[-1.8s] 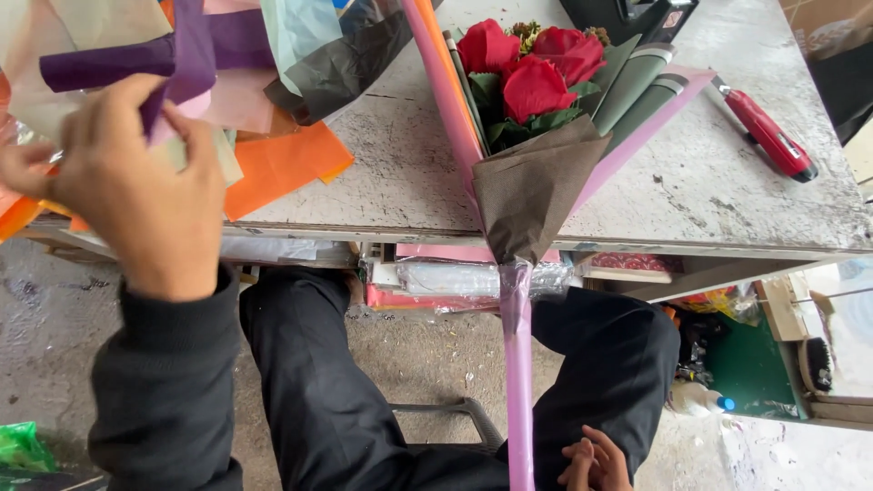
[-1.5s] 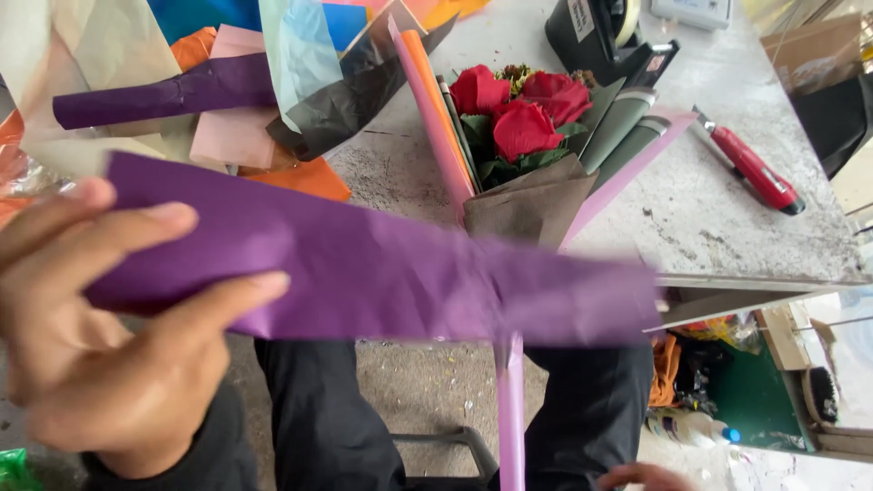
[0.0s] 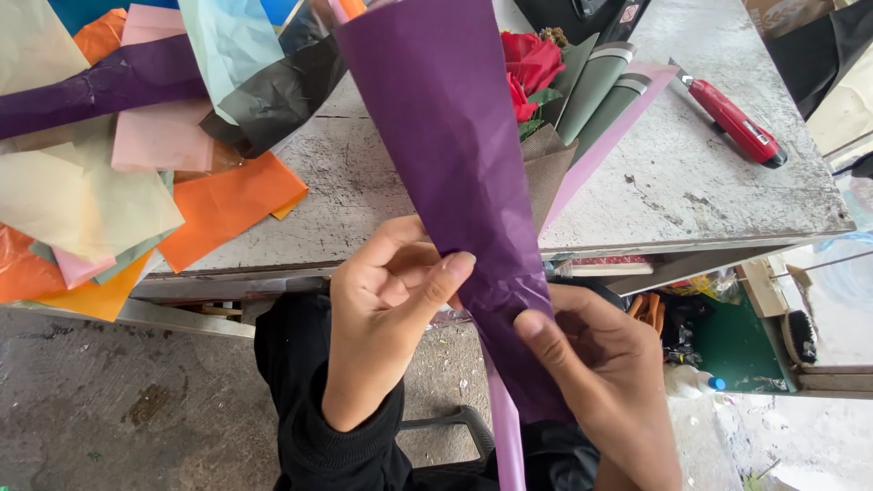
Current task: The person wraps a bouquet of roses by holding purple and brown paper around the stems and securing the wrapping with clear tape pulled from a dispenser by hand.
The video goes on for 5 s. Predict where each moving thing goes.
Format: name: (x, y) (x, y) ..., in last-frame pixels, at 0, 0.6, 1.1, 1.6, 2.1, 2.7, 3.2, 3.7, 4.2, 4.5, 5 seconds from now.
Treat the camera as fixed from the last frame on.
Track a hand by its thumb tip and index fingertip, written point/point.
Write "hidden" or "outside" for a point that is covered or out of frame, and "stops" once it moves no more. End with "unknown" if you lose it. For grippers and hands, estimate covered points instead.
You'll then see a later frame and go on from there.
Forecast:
purple wrapping paper sheet: (471, 205) (393, 254) (446, 239) (441, 225) (397, 238) (460, 245) (464, 256) stops
left hand: (466, 267)/(452, 233) (405, 302)/(384, 275) (440, 288)/(427, 243) (449, 308)/(415, 216) (436, 320)/(359, 264) (451, 284)/(430, 232) (462, 261)/(457, 231) (464, 259)/(456, 225) (468, 292)/(456, 221) (463, 291)/(447, 226) (467, 283)/(450, 227)
right hand: (523, 324)/(516, 312) (486, 400)/(483, 387) (510, 396)/(520, 358) (576, 344)/(615, 318) (702, 472)/(693, 450) (536, 394)/(537, 381) (548, 372)/(541, 357) (544, 382)/(537, 372) (551, 375)/(544, 364) (550, 378)/(545, 368) (540, 383)/(542, 363)

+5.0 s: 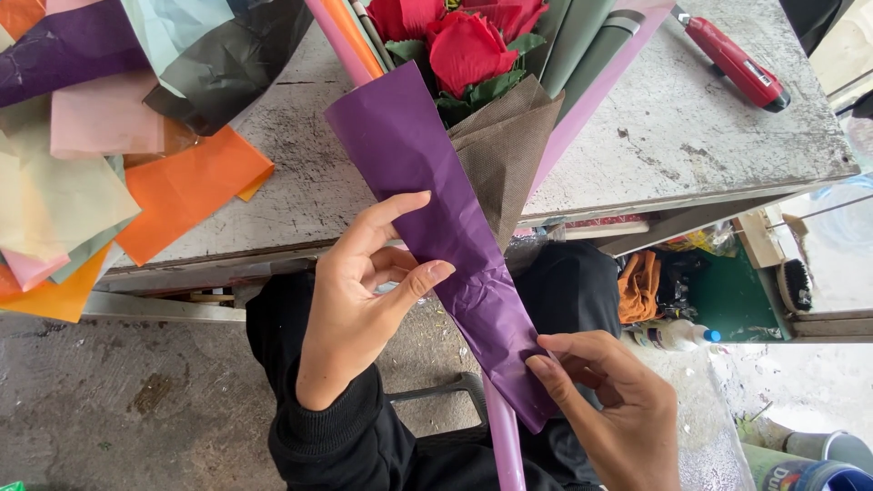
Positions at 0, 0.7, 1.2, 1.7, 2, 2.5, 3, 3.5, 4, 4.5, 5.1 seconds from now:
left hand: (450, 267)/(429, 204) (449, 259)/(423, 195) (450, 254)/(424, 192) (460, 266)/(424, 189) (458, 263)/(432, 195) (471, 273)/(437, 198) (473, 277)/(439, 202) (475, 274)/(440, 197) (465, 257)/(443, 198) (458, 246)/(443, 201) (459, 245)/(445, 203)
right hand: (536, 365)/(537, 344) (533, 362)/(536, 338) (533, 356)/(535, 334) (531, 357)/(532, 335) (533, 356)/(534, 334) (532, 352)/(531, 332) (499, 348)/(500, 333) (466, 300)/(480, 276) (466, 297)/(488, 274) stops

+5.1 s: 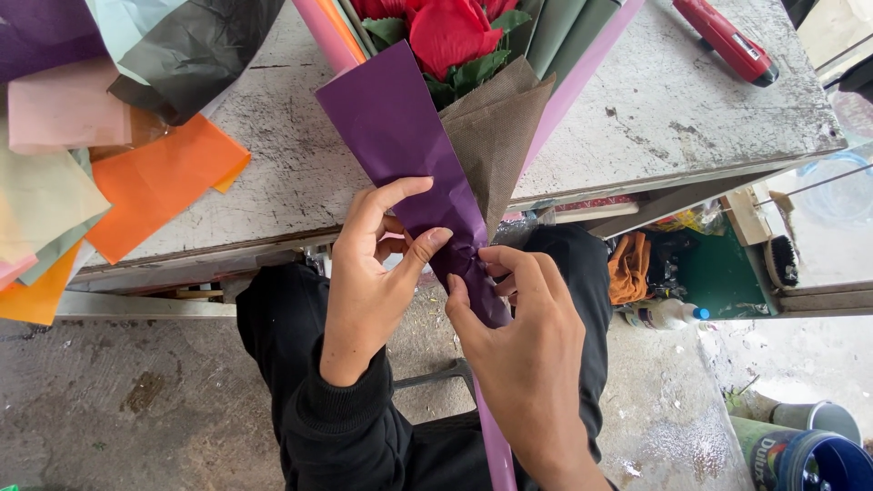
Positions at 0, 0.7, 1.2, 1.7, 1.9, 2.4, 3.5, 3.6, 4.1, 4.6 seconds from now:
purple wrapping paper sheet: (439, 205) (431, 195) (430, 191) (430, 192) (432, 195) (430, 198) (427, 204) (427, 202) (431, 206) (406, 166)
wrapped bouquet of red roses: (467, 95) (463, 99) (461, 99) (459, 101) (459, 101) (461, 103) (464, 110) (463, 109) (468, 110) (480, 120)
left hand: (447, 229)/(431, 185) (444, 220)/(422, 175) (421, 204)/(419, 173) (411, 190)/(404, 160) (411, 188)/(407, 157) (404, 184)/(400, 155) (336, 25)/(239, 4) (325, 21)/(224, 5) (264, 34)/(121, 30) (451, 256)/(495, 266)
right hand: (455, 282)/(480, 255) (454, 268)/(479, 243) (449, 269)/(477, 246) (451, 269)/(480, 249) (449, 272)/(477, 250) (452, 279)/(478, 254) (460, 282)/(483, 260) (461, 283)/(484, 258) (466, 286)/(490, 263) (468, 302)/(546, 260)

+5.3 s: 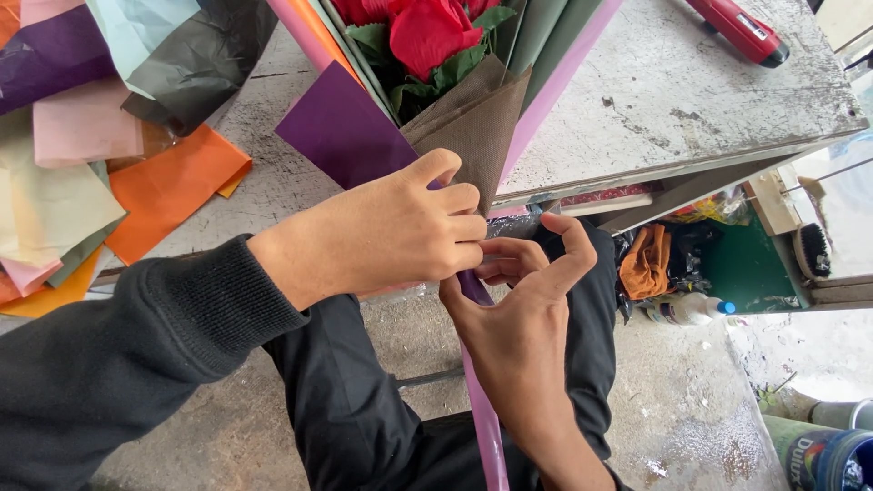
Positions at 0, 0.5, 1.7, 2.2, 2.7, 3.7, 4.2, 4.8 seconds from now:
purple wrapping paper sheet: (368, 147) (370, 144) (372, 149) (387, 156) (391, 140) (373, 127) (467, 191) (431, 166)
wrapped bouquet of red roses: (439, 101) (452, 103) (441, 97) (418, 103) (430, 90) (430, 93) (429, 93) (415, 99)
left hand: (442, 228)/(438, 245) (446, 230)/(439, 250) (458, 213)/(436, 242) (486, 184)/(489, 208) (500, 196)/(511, 174) (493, 187)/(496, 186) (446, 178)/(479, 137) (288, 180)/(242, 146)
right hand: (449, 280)/(534, 225) (440, 280)/(525, 225) (511, 352)/(523, 367) (618, 333)/(631, 321) (526, 218)/(534, 209) (508, 222)/(523, 199) (504, 220)/(520, 197) (501, 217)/(516, 199)

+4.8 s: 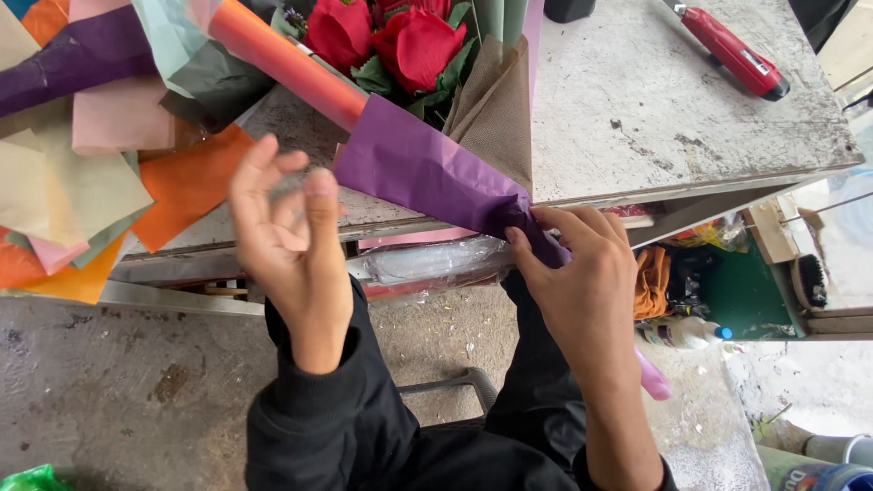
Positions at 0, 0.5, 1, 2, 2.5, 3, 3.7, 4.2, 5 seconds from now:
purple wrapping paper sheet: (450, 177) (448, 180) (448, 178) (450, 177) (421, 163) (406, 154) (456, 156) (479, 194) (400, 150)
left hand: (321, 182)/(279, 149) (421, 192)/(426, 212) (477, 216)/(470, 216) (365, 175)/(326, 157) (490, 213)/(529, 204) (513, 194)/(515, 199) (475, 206)/(526, 189) (416, 182)/(468, 171) (513, 203)/(521, 212)
right hand: (515, 230)/(530, 213) (513, 233)/(527, 212) (516, 230)/(528, 211) (519, 231)/(531, 210) (525, 235)/(534, 227) (530, 242)/(543, 222) (532, 237)/(540, 221) (529, 238)/(536, 219) (533, 245)/(545, 241)

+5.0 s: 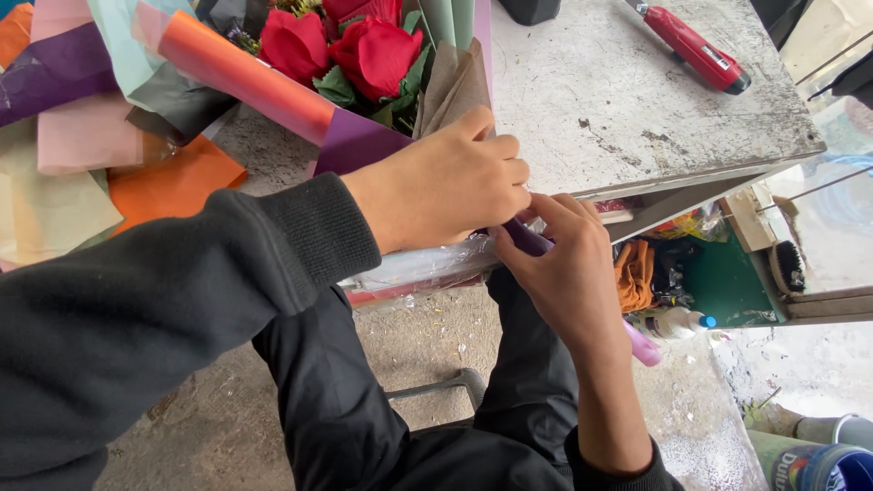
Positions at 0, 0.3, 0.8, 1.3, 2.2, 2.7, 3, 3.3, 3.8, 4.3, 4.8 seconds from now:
purple wrapping paper sheet: (366, 147) (363, 144) (346, 149) (338, 154) (447, 197) (431, 194) (429, 189) (428, 192) (360, 120) (419, 147) (425, 143)
wrapped bouquet of red roses: (412, 116) (411, 118) (403, 119) (401, 116) (396, 98) (391, 94) (393, 90) (395, 91) (395, 91) (395, 96) (393, 87)
left hand: (481, 195)/(489, 204) (491, 221)/(483, 210) (484, 216)/(486, 204) (480, 225)/(485, 199) (507, 174)/(493, 157) (498, 169)/(477, 155) (493, 176)/(511, 153) (491, 160)/(559, 122) (455, 158)/(493, 150) (404, 154)/(449, 141) (384, 140)/(436, 127)
right hand: (501, 235)/(512, 231) (497, 234)/(511, 214) (494, 242)/(554, 186) (502, 236)/(556, 177) (512, 206)/(530, 175) (500, 189)/(510, 177) (500, 191)/(508, 175) (498, 191)/(505, 172) (489, 191)/(506, 182) (484, 186)/(497, 162) (484, 181)/(499, 159)

